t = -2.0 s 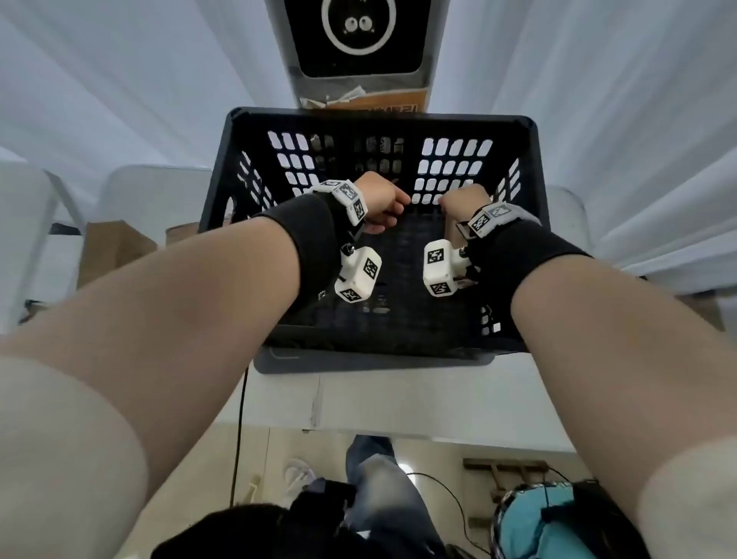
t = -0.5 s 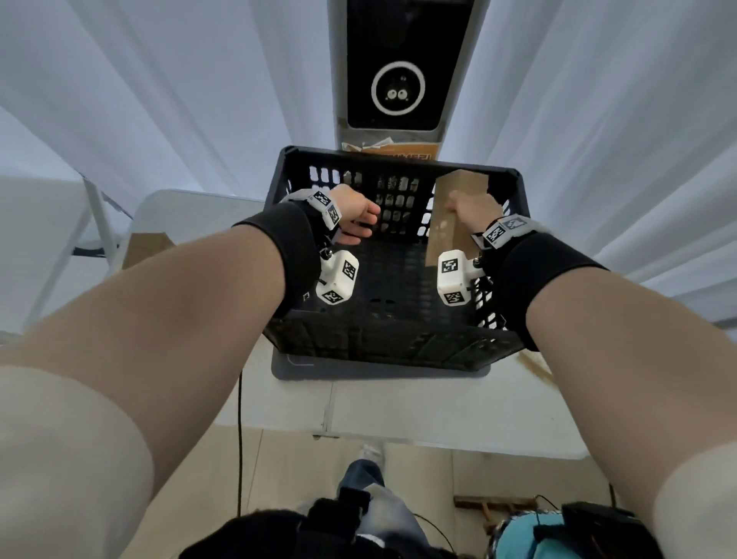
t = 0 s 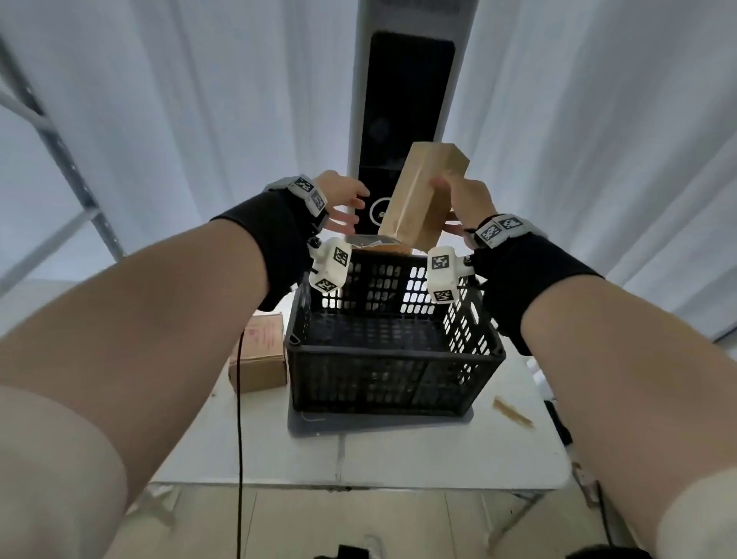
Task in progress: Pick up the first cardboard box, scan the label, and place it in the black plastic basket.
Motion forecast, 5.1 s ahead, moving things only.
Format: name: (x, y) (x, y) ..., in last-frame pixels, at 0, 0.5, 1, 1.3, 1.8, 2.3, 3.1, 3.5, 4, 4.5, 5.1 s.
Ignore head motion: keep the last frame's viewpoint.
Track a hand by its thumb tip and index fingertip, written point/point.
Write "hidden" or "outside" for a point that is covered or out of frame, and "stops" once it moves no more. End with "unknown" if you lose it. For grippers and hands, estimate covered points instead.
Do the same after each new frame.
small taped cardboard box with white label: (419, 196) outside outside outside hidden outside outside outside outside (418, 187) (418, 266)
left hand: (367, 194)/(366, 199) outside outside outside outside outside outside outside (432, 58)/(406, 35) (407, 200)/(395, 202) (411, 273)/(403, 273)
right hand: (436, 175)/(434, 191) outside outside outside outside outside outside outside (438, 32)/(454, 18) (421, 194)/(428, 189) (417, 270)/(423, 274)

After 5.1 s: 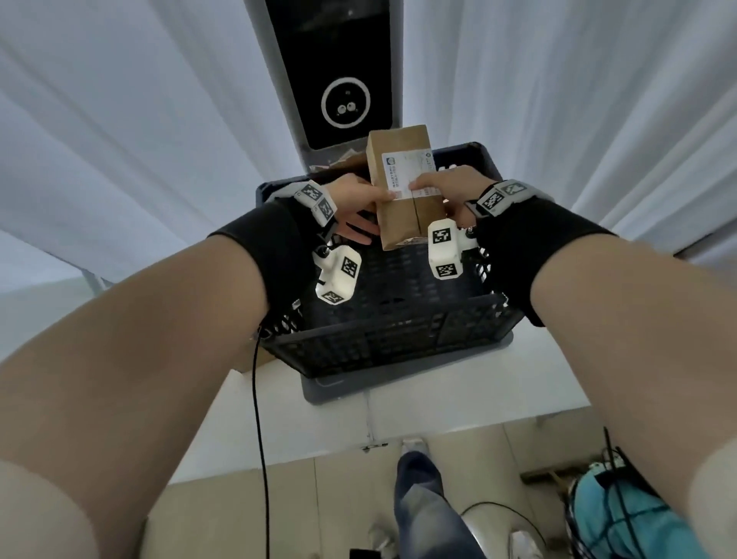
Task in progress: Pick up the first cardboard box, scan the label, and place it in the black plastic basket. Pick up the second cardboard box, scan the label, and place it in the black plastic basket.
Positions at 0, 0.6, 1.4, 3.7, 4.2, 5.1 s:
small taped cardboard box with white label: (407, 187) (428, 229) (442, 249) (446, 241) stops
wide cardboard box with pink print: (253, 358) (253, 358) (253, 358) (183, 308) (30, 256) hidden
left hand: (398, 198)/(388, 199) (420, 229)/(416, 236) (429, 233)/(428, 246) (184, 291)/(192, 306) (51, 203)/(90, 226) unknown
right hand: (407, 191)/(418, 190) (431, 218)/(435, 224) (438, 226)/(442, 232) (223, 285)/(230, 283) (141, 207)/(159, 204) outside

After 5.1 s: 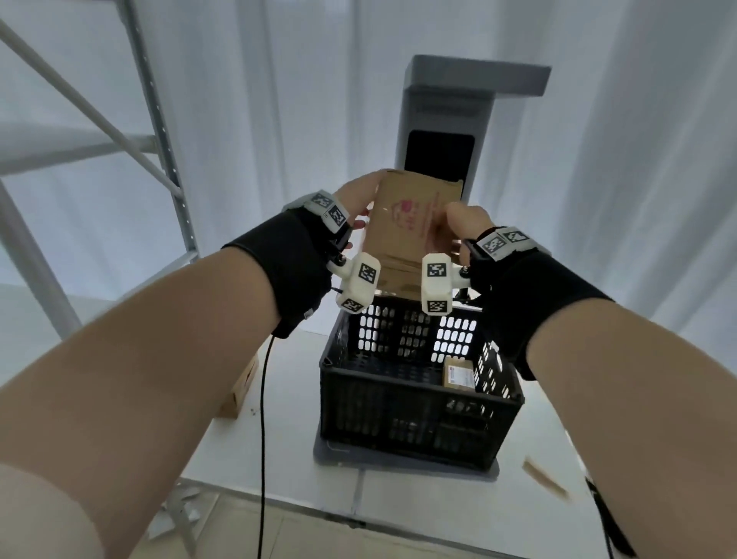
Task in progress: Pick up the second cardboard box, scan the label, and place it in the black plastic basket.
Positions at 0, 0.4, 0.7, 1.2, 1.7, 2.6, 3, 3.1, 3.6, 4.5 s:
wide cardboard box with pink print: (408, 232) (501, 164) (515, 131) (478, 83) (464, 72) (468, 55) (467, 60) (466, 69) (460, 122) (423, 279)
left hand: (396, 173)/(389, 200) (443, 153)/(469, 111) (461, 126)/(467, 84) (461, 71)/(441, 79) (432, 28)/(428, 38) (454, 5)/(424, 63) (433, 62)/(400, 55) (422, 69)/(403, 51) (417, 67)/(413, 85) (394, 249)/(392, 258)
right hand: (440, 215)/(436, 223) (550, 147)/(545, 151) (576, 95)/(575, 107) (554, 59)/(546, 73) (536, 60)/(518, 48) (550, 26)/(548, 33) (545, 19)/(533, 55) (558, 30)/(538, 57) (547, 121)/(520, 118) (466, 280)/(454, 281)

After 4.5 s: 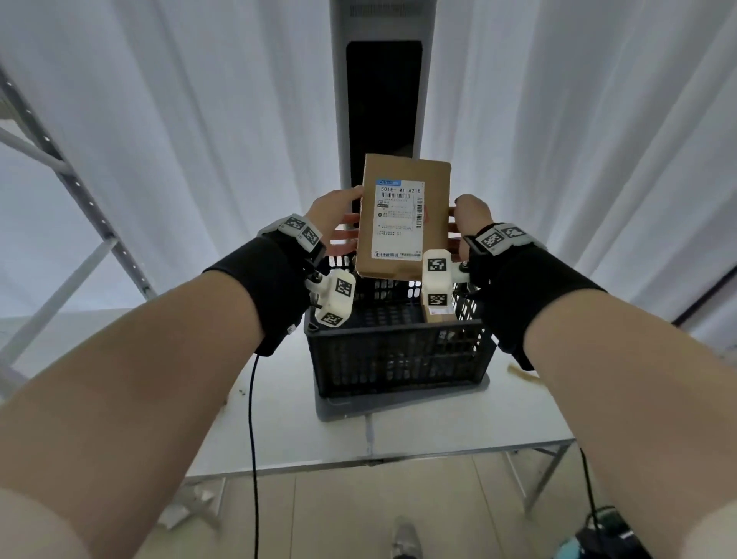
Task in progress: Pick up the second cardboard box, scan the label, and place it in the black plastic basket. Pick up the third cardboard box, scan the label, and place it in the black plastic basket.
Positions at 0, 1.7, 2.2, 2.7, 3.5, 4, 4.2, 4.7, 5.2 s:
wide cardboard box with pink print: (403, 217) (391, 313) (386, 305) (388, 304) stops
long narrow cardboard box with red-printed tape: (213, 355) (213, 355) (213, 355) (213, 355) (213, 355) (221, 362) (229, 361) (248, 320) (286, 232)
left hand: (371, 189)/(367, 200) (378, 282)/(379, 294) (367, 265)/(367, 277) (282, 243)/(289, 259) (175, 324)/(182, 328) (186, 342)/(191, 350) (192, 340)/(197, 348) (205, 299)/(214, 307) (242, 221)/(255, 230)

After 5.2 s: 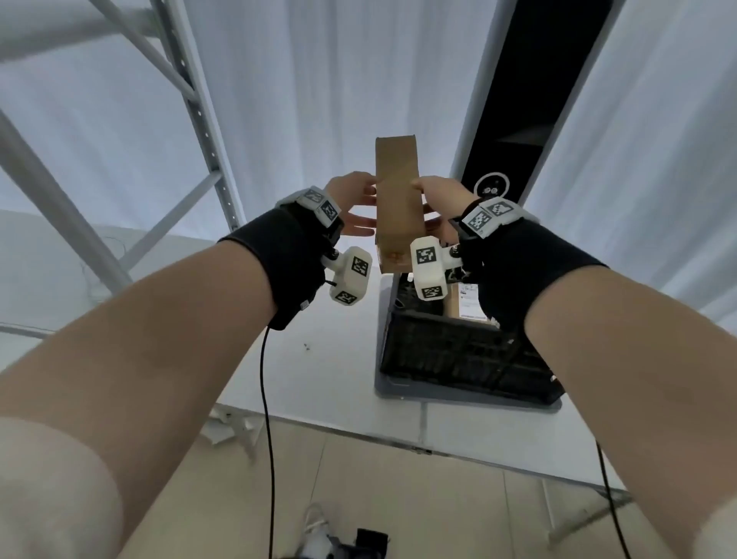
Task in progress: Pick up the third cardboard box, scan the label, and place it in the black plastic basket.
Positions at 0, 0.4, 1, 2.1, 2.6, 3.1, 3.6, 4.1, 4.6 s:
long narrow cardboard box with red-printed tape: (398, 203) (553, 149) outside (724, 59) outside outside (705, 47) (652, 73) (595, 113)
left hand: (375, 183)/(381, 196) (564, 116)/(548, 144) outside outside outside outside outside outside (606, 8)/(600, 43)
right hand: (407, 187)/(404, 195) (612, 153)/(601, 164) outside outside outside outside outside outside (714, 75)/(667, 58)

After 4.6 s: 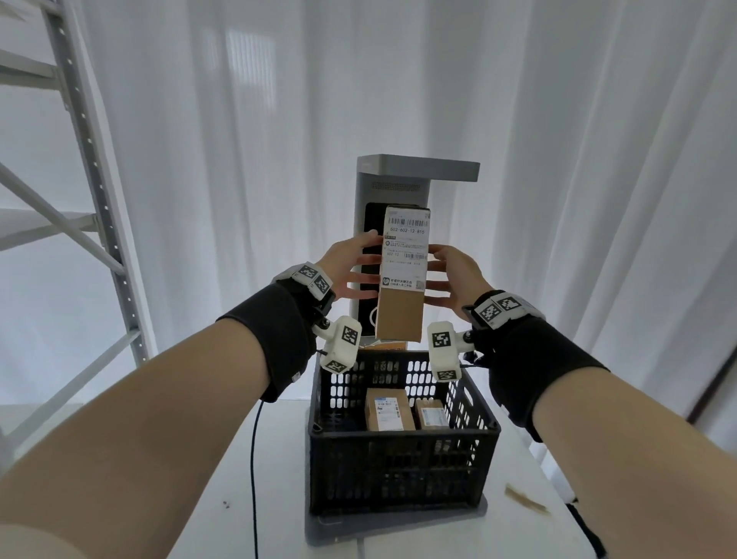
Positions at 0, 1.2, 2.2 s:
long narrow cardboard box with red-printed tape: (403, 273) (370, 369) (350, 407)
left hand: (381, 233)/(387, 245) (364, 346)/(365, 358) (349, 385)/(349, 401)
right hand: (438, 259)/(420, 250) (381, 357)/(379, 362) (355, 390)/(353, 403)

